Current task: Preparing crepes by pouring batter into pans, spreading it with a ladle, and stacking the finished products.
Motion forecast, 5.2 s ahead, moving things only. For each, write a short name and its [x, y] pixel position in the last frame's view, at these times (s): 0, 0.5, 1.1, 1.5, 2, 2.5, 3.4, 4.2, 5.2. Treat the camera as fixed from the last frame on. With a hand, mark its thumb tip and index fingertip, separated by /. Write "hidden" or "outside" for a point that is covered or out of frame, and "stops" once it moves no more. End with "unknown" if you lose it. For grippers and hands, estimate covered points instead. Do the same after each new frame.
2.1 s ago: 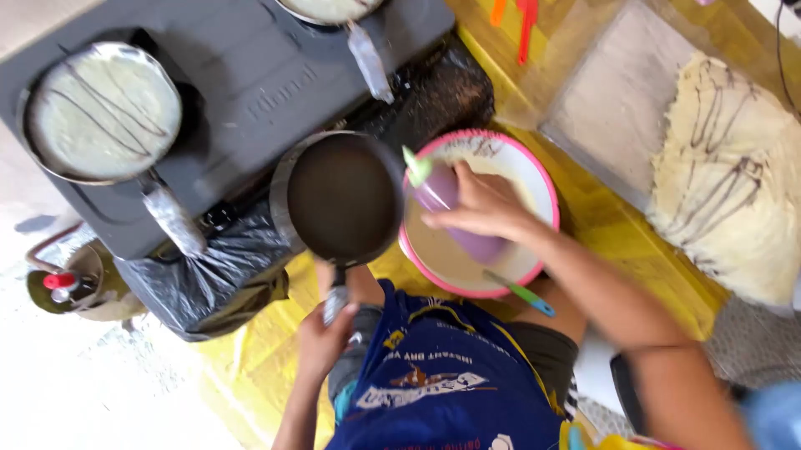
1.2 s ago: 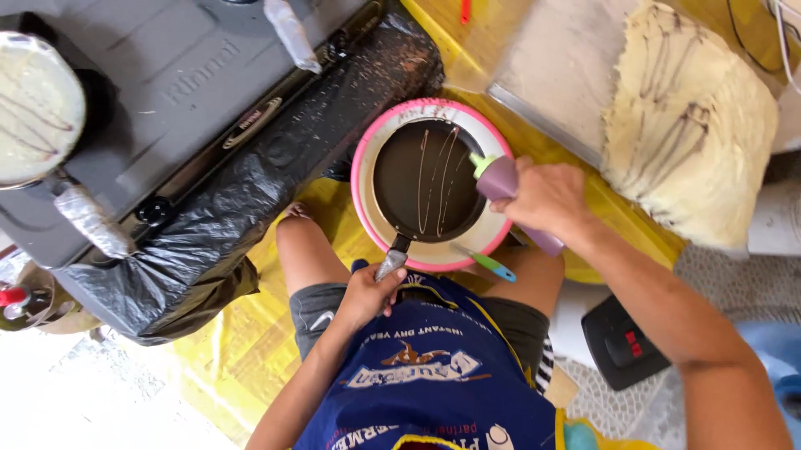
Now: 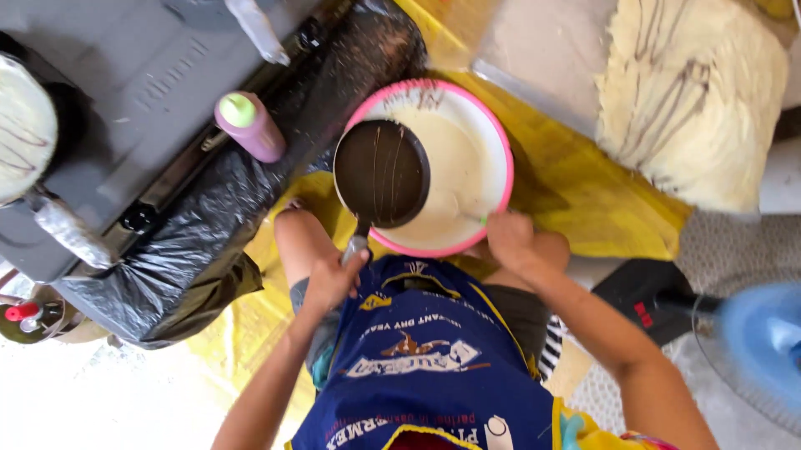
black frying pan with wrapped handle: [382, 174] [407, 152] [383, 132] [392, 114] [444, 169] [461, 168] [436, 182] [408, 178] outside
black frying pan with wrapped handle: outside outside outside outside outside outside outside outside [526, 50]
ladle with green handle: [473, 217] [513, 201] [489, 135] [476, 150] [491, 162] [532, 161] [471, 230] [485, 244] [485, 244]
left hand: [369, 252]/[360, 285] [377, 220]/[351, 233] [358, 204]/[362, 227] [396, 223]/[398, 233] [411, 215]/[403, 237] [419, 252]/[411, 263] [373, 239]/[357, 246] [386, 249]/[373, 258] outside/[258, 10]
right hand: [496, 225]/[496, 235] [562, 230]/[550, 206] [541, 192]/[535, 161] [553, 203]/[534, 178] [537, 224]/[535, 191] [567, 229]/[571, 199] [493, 257]/[492, 247] [310, 35]/[314, 44] [567, 163]/[537, 154]

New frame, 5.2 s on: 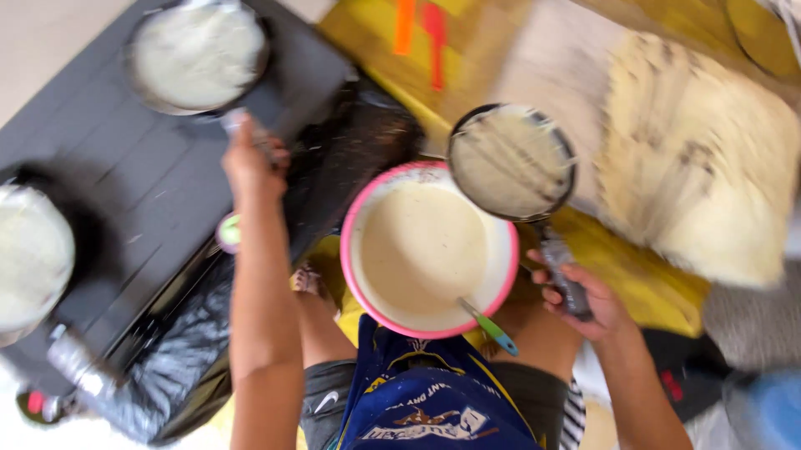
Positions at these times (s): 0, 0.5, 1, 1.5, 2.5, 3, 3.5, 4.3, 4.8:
black frying pan with wrapped handle: [512, 162] [695, 100] [672, 111] [647, 115] [90, 321] [310, 282] [422, 287] [26, 340] [255, 233]
squeeze bottle with green cap: [230, 233] [230, 233] [230, 233] [230, 233] [256, 242] [392, 315] [473, 283] [251, 227] [251, 232]
left hand: [238, 117]/[259, 129] [389, 301]/[373, 279] [370, 309]/[393, 320] [383, 336]/[395, 344] [220, 419]/[222, 425] [314, 386]/[317, 403] [397, 374]/[391, 391] [178, 411]/[196, 435] [289, 361]/[302, 379]
right hand: [562, 271]/[532, 256] [680, 214]/[725, 180] [697, 208]/[722, 163] [710, 172]/[735, 117] [253, 285]/[272, 216] [376, 351]/[381, 287] [482, 321]/[492, 273] [245, 261]/[253, 200] [433, 72]/[435, 45]

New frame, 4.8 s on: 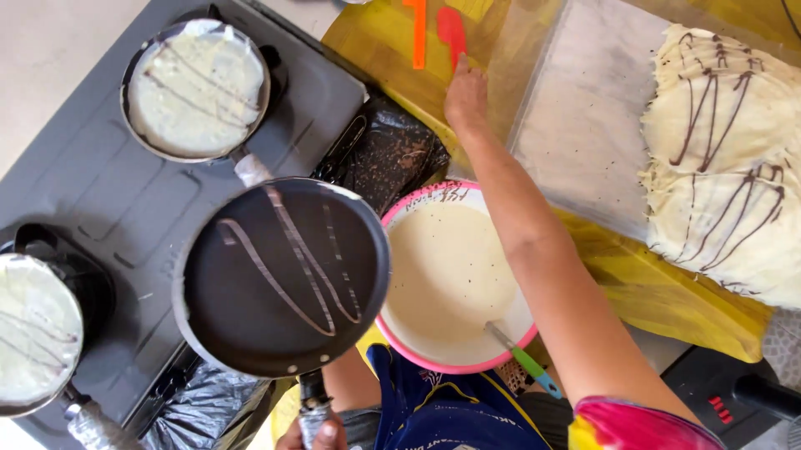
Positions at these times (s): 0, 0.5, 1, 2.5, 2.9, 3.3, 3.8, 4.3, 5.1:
black frying pan with wrapped handle: [283, 276] [542, 317] outside outside [472, 323] [365, 330] [405, 331] [437, 300] [426, 297]
ladle with green handle: [521, 357] [521, 357] [521, 357] [521, 357] [521, 357] [521, 357] [515, 331] [554, 361] [529, 371]
red spatula: [454, 40] [686, 269] outside outside [578, 298] [476, 108] hidden hidden [486, 137]
left hand: [328, 420]/[341, 435] [477, 412]/[457, 428] outside outside outside outside [396, 434]/outside [405, 381]/[383, 395] [405, 395]/[420, 411]
right hand: [463, 83]/[465, 53] [674, 333]/[668, 317] outside outside [586, 325]/[585, 295] [480, 168]/[490, 127] [545, 340]/[544, 340] [627, 404]/[615, 372] [622, 420]/[598, 393]

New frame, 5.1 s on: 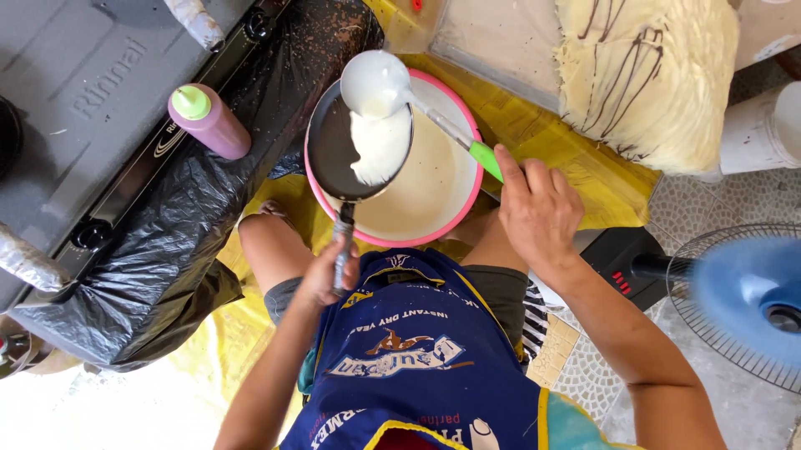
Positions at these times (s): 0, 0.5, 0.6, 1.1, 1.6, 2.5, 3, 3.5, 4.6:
black frying pan with wrapped handle: [359, 140] [401, 115] [414, 144] [439, 171] [455, 141] [403, 165] [386, 160] [391, 140] outside
black frying pan with wrapped handle: outside outside outside outside outside outside outside outside [399, 85]
ladle with green handle: [438, 121] [436, 159] [446, 152] [486, 156] [483, 145] [445, 219] [445, 225] [464, 234] [464, 234]
left hand: [342, 234]/[358, 253] [371, 205]/[379, 231] [374, 201]/[379, 231] [396, 244]/[386, 260] [426, 249]/[417, 257] [352, 235]/[325, 249] [347, 233]/[337, 246] [338, 231]/[341, 246] outside/[40, 241]
right hand: [517, 174]/[498, 151] [525, 208]/[501, 189] [523, 209]/[508, 186] [535, 221]/[535, 189] [560, 214]/[542, 186] [476, 246]/[469, 227] [455, 248]/[455, 223] outside/[15, 254] [489, 197]/[445, 180]

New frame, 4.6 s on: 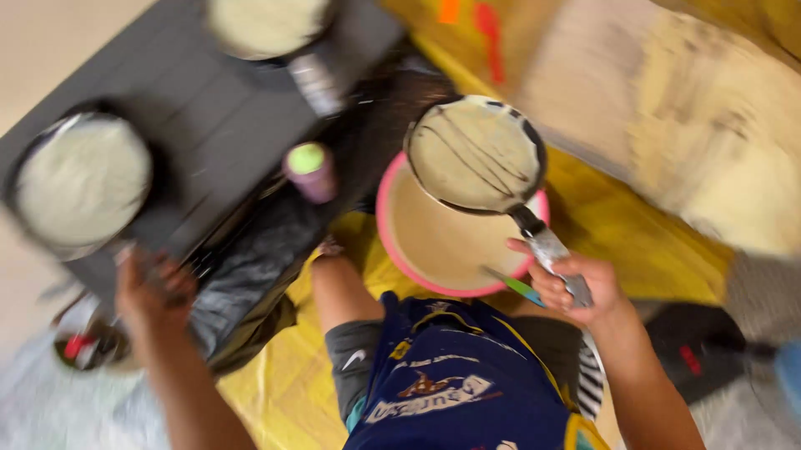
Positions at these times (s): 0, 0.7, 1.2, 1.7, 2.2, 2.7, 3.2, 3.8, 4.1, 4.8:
black frying pan with wrapped handle: [80, 183] [106, 190] stops
black frying pan with wrapped handle: [476, 155] [697, 98] [617, 66] [265, 192] [244, 244] [461, 237] [449, 220] [199, 228] [359, 197] [444, 205]
squeeze bottle with green cap: [310, 171] [310, 171] [310, 171] [318, 170] [325, 168] [486, 227] [520, 273] [317, 177] [300, 178] [300, 178]
right hand: [556, 267]/[512, 244] [714, 194]/[748, 150] [748, 111]/[730, 126] [384, 271]/[363, 300] [314, 186]/[341, 141] [501, 255]/[499, 218] [504, 280]/[518, 242] [314, 204]/[321, 155] [452, 168]/[449, 157] [622, 347]/[617, 350]

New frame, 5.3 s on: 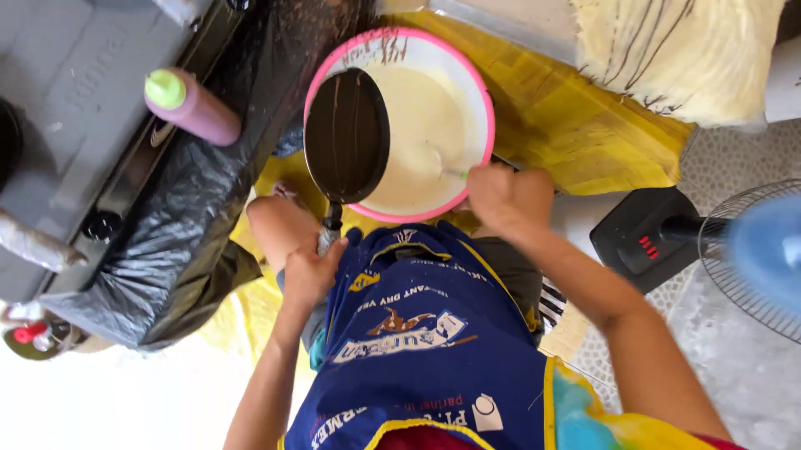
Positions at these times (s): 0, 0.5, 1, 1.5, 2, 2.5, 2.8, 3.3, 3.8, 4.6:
black frying pan with wrapped handle: [347, 135] [364, 117] [343, 100] [356, 80] [419, 132] [435, 129] [448, 111] [412, 87] [419, 109] [399, 127]
ladle with green handle: [456, 172] [482, 147] [445, 107] [439, 102] [464, 120] [501, 105] [480, 98] [459, 143] [452, 148] [458, 186]
left hand: [345, 240]/[329, 254] [343, 203]/[322, 224] [334, 185]/[337, 209] [370, 201]/[380, 215] [387, 186]/[384, 213] [399, 223]/[400, 241] [423, 228]/[424, 239] [396, 192]/[395, 212] [398, 198]/[397, 216] [332, 209]/[318, 222]
right hand: [477, 180]/[475, 186] [542, 175]/[538, 155] [523, 161]/[512, 129] [536, 159]/[519, 131] [524, 179]/[527, 149] [549, 179]/[558, 145] [543, 170]/[541, 139] [517, 200]/[527, 171] [506, 196]/[514, 170] [487, 212]/[480, 195]

